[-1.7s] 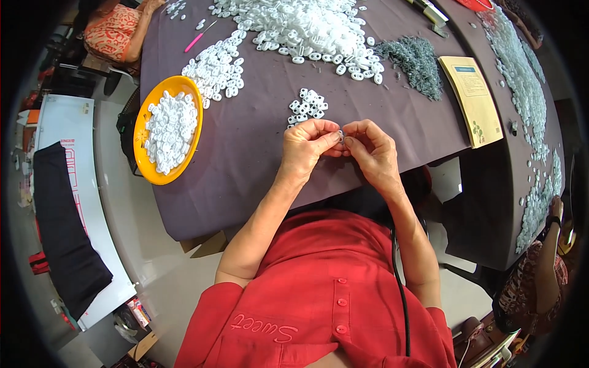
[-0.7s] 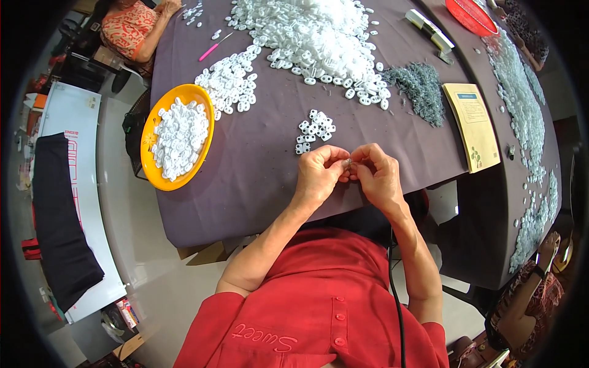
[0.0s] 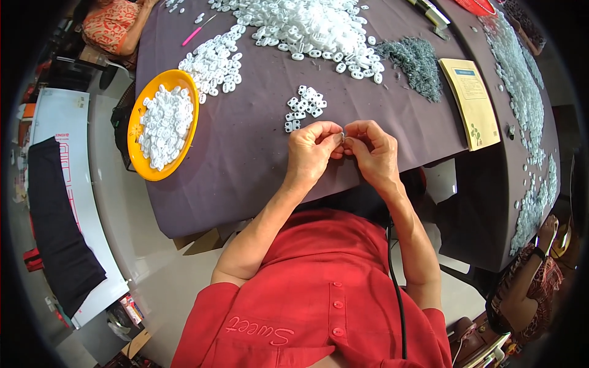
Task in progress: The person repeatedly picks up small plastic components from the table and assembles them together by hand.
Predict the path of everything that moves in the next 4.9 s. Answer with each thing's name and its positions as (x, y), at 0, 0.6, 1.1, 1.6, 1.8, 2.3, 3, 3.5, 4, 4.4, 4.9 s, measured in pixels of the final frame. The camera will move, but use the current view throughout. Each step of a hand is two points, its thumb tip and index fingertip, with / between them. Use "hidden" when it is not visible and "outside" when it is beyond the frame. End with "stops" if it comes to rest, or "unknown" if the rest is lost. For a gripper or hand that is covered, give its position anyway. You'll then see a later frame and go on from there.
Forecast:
white oval plastic cap: (378, 78) (378, 78) (378, 78) (378, 78) (378, 78) (371, 75) (365, 119) (353, 127) (360, 121) (359, 121) (354, 122)
left hand: (341, 132)/(342, 130) (338, 132)/(341, 130) (339, 133)/(341, 132) (336, 134)/(338, 129) (335, 132)/(337, 126) (334, 132)/(336, 128) (339, 122)/(342, 117) (342, 123)/(345, 120) stops
right hand: (350, 138)/(348, 132) (352, 138)/(350, 128) (351, 137)/(348, 138) (352, 132)/(349, 130) (383, 94)/(382, 89) (375, 80)/(382, 78) (368, 119)/(361, 110) (358, 129)/(352, 122) (363, 126)/(362, 117) (361, 126)/(362, 117) (357, 128)/(358, 120)

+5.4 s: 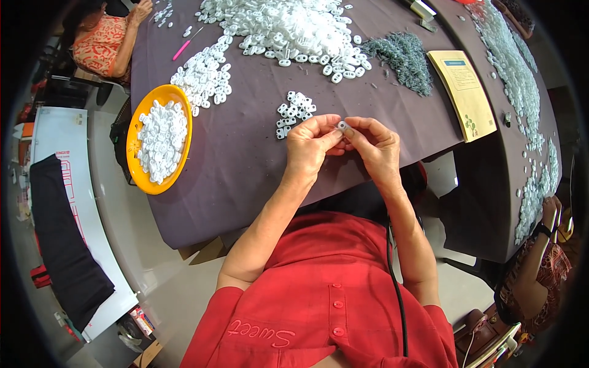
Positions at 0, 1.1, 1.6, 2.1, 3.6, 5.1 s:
white plastic base piece: (340, 132) (343, 135) (342, 137) (342, 138) (344, 138) (289, 122)
white oval plastic cap: (342, 125) (344, 129) (343, 133) (344, 134) (345, 136) (291, 120)
left hand: (338, 128)/(342, 122) (338, 124)/(338, 122) (336, 127)/(338, 127) (336, 129)/(338, 128) (336, 132)/(339, 130) (283, 119)/(283, 113)
right hand: (347, 129)/(346, 122) (343, 139)/(344, 119) (343, 143)/(342, 126) (343, 143)/(342, 127) (344, 144)/(342, 128) (374, 111)/(373, 103)

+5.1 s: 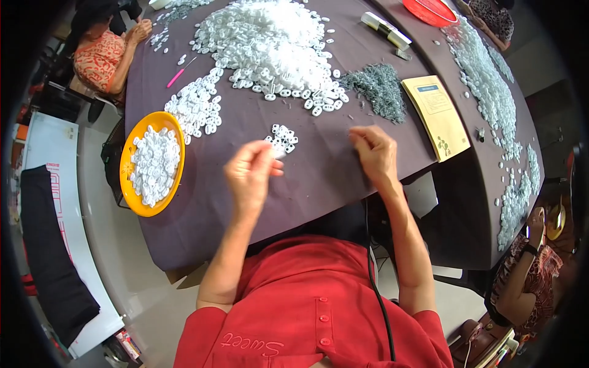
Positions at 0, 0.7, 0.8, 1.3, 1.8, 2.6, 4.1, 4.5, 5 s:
white plastic base piece: hidden hidden hidden (281, 128) (300, 149) (316, 164) (314, 166) (314, 166) (304, 160)
left hand: (270, 149)/(270, 143) (172, 147)/(172, 145) (208, 140)/(207, 137) (275, 128)/(278, 121) (301, 150)/(303, 141) (313, 161)/(316, 158) (313, 164)/(316, 163) (313, 164)/(316, 163) (302, 159)/(304, 155)
right hand: (352, 140)/(351, 132) (358, 121)/(360, 120) (357, 125)/(358, 123) (348, 141)/(348, 139) (324, 153)/(323, 151) (322, 159)/(321, 158) (324, 168)/(323, 161) (322, 167)/(321, 159) (333, 114)/(327, 107)

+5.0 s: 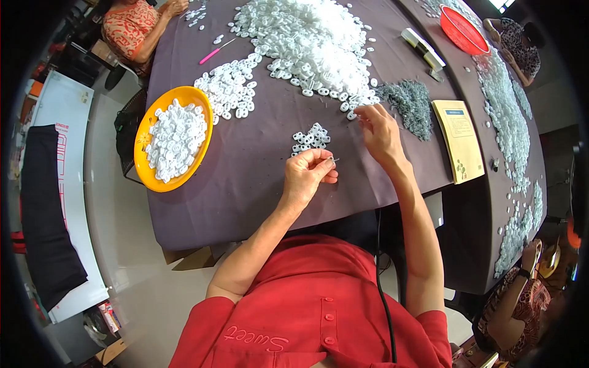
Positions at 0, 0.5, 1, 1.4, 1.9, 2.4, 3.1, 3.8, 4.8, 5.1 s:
white plastic base piece: (331, 161) (330, 159) (343, 162) (346, 163) (345, 162) (345, 162) (350, 164) stops
white oval plastic cap: (352, 115) (353, 131) (360, 157) (355, 158) stops
left hand: (330, 159)/(331, 156) (329, 158)/(331, 155) (343, 160)/(344, 158) (343, 160)/(346, 159) (344, 160)/(346, 160) (343, 160)/(346, 161) (348, 161)/(349, 162) (349, 159)/(351, 158) (349, 165)/(351, 166) (348, 165)/(352, 168)
right hand: (365, 121)/(360, 113) (359, 134)/(353, 125) (361, 159)/(360, 151) (357, 162)/(356, 151) (357, 161)/(355, 152) (359, 161)/(357, 153) (358, 163)/(356, 156) (355, 171)/(355, 153) (359, 165)/(357, 156) (361, 164)/(357, 157)

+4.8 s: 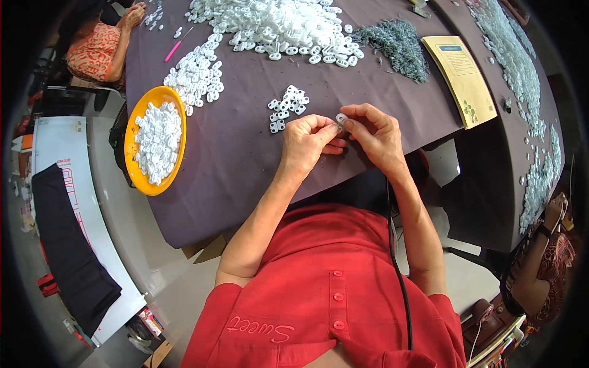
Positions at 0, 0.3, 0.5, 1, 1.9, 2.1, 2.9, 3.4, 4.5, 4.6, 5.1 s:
left hand: (335, 124)/(339, 125) (335, 124)/(340, 127) (336, 125)/(339, 128) (334, 127)/(337, 128) (330, 123)/(333, 124) (329, 124)/(332, 125) (328, 122)/(332, 125) (326, 115)/(331, 125) stops
right hand: (348, 122)/(343, 112) (349, 121)/(344, 113) (348, 122)/(342, 115) (347, 123)/(343, 115) (342, 129)/(341, 118) (339, 133)/(341, 117) (335, 135)/(337, 116) (334, 136)/(337, 117) (337, 126)/(340, 108) stops

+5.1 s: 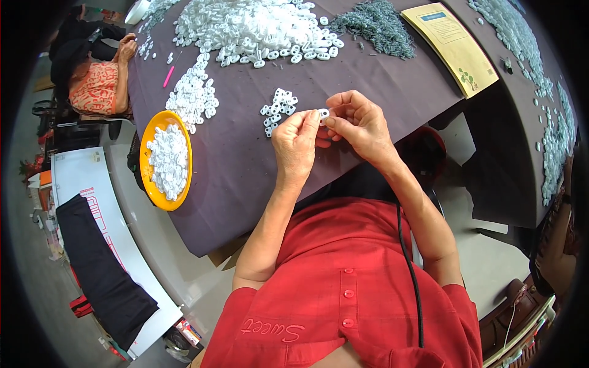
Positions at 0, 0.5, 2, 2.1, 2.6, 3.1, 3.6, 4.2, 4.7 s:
white plastic base piece: (322, 117) (322, 121) (323, 130) (324, 130) (325, 130) (324, 128) (321, 130) hidden hidden
white oval plastic cap: (323, 113) (323, 116) (323, 129) (324, 129) (324, 130) (324, 125) (321, 129) hidden hidden
left hand: (314, 110)/(323, 114) (313, 112)/(322, 115) (313, 122)/(324, 127) (315, 124)/(326, 128) (315, 124)/(326, 127) (311, 122)/(324, 125) (310, 127)/(318, 130) (170, 157)/(166, 158) (182, 140)/(176, 134)
right hand: (329, 118)/(329, 104) (325, 127)/(321, 105) (326, 132)/(319, 121) (327, 135)/(319, 124) (327, 132)/(321, 122) (330, 131)/(322, 117) (330, 135)/(322, 120) (333, 123)/(326, 116) (333, 124)/(328, 115)

